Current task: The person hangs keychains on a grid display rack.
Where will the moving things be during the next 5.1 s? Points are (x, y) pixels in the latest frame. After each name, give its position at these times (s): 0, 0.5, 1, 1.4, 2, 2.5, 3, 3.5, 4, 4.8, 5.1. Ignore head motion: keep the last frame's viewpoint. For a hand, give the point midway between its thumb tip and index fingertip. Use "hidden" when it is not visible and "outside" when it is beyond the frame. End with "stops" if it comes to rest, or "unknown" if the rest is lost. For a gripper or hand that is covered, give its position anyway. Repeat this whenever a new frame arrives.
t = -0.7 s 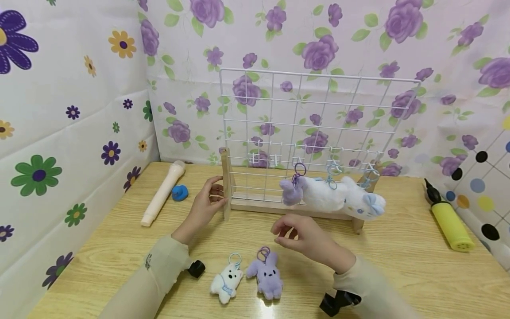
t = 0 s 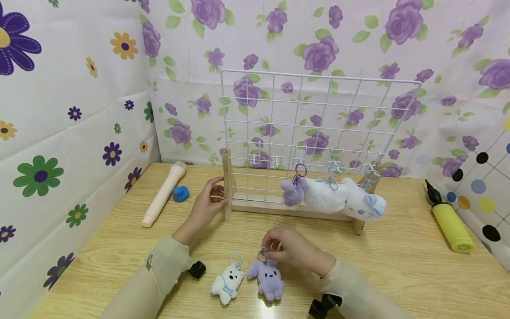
purple plush bunny keychain: (269, 278) (269, 278) (268, 278) (269, 279) (268, 281) (269, 281) (268, 274) (269, 246) (267, 224) (268, 204) (270, 197)
right hand: (262, 250) (260, 253) (259, 253) (259, 253) (262, 253) (267, 245) (266, 241) (267, 225) (268, 202) (270, 176) (273, 170)

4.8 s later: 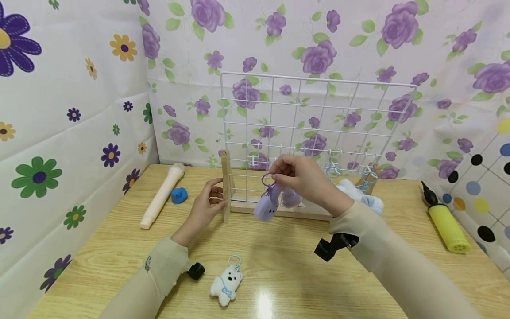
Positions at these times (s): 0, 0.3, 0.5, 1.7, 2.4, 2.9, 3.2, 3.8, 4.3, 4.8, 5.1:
purple plush bunny keychain: (267, 205) (269, 198) (269, 196) (274, 192) stops
right hand: (269, 177) (272, 171) (274, 169) (275, 167) (275, 167) (278, 158) (279, 156) (276, 172) (267, 191) (255, 212) (250, 223)

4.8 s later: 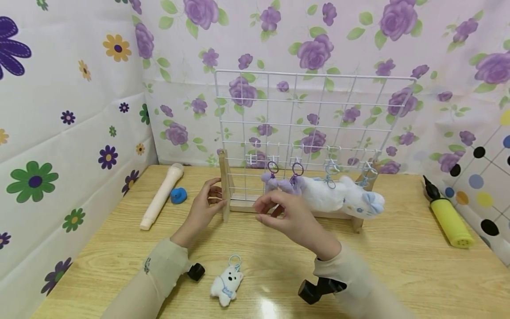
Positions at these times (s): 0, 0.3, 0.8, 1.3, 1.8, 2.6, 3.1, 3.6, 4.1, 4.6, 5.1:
small white plush bear keychain: (226, 284) (226, 284) (226, 284) (226, 284) (227, 284) (227, 285) (226, 285) (226, 285) (225, 286) (223, 285) (236, 264)
right hand: (253, 212) (248, 223) (240, 239) (234, 252) (233, 254) (233, 258) (234, 257) (235, 259) (236, 254) (233, 249) (232, 238)

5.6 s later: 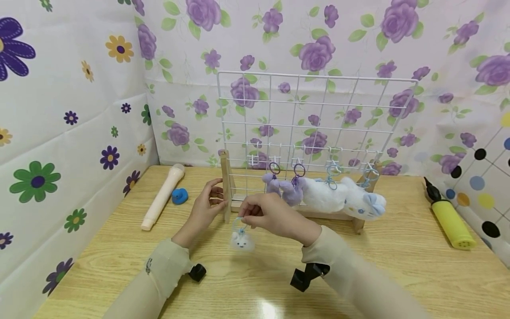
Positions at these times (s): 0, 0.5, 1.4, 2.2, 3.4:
small white plush bear keychain: (241, 241) (246, 223) (255, 198) (256, 188) (252, 188)
right hand: (239, 218) (244, 199) (257, 171) (255, 161) (253, 162)

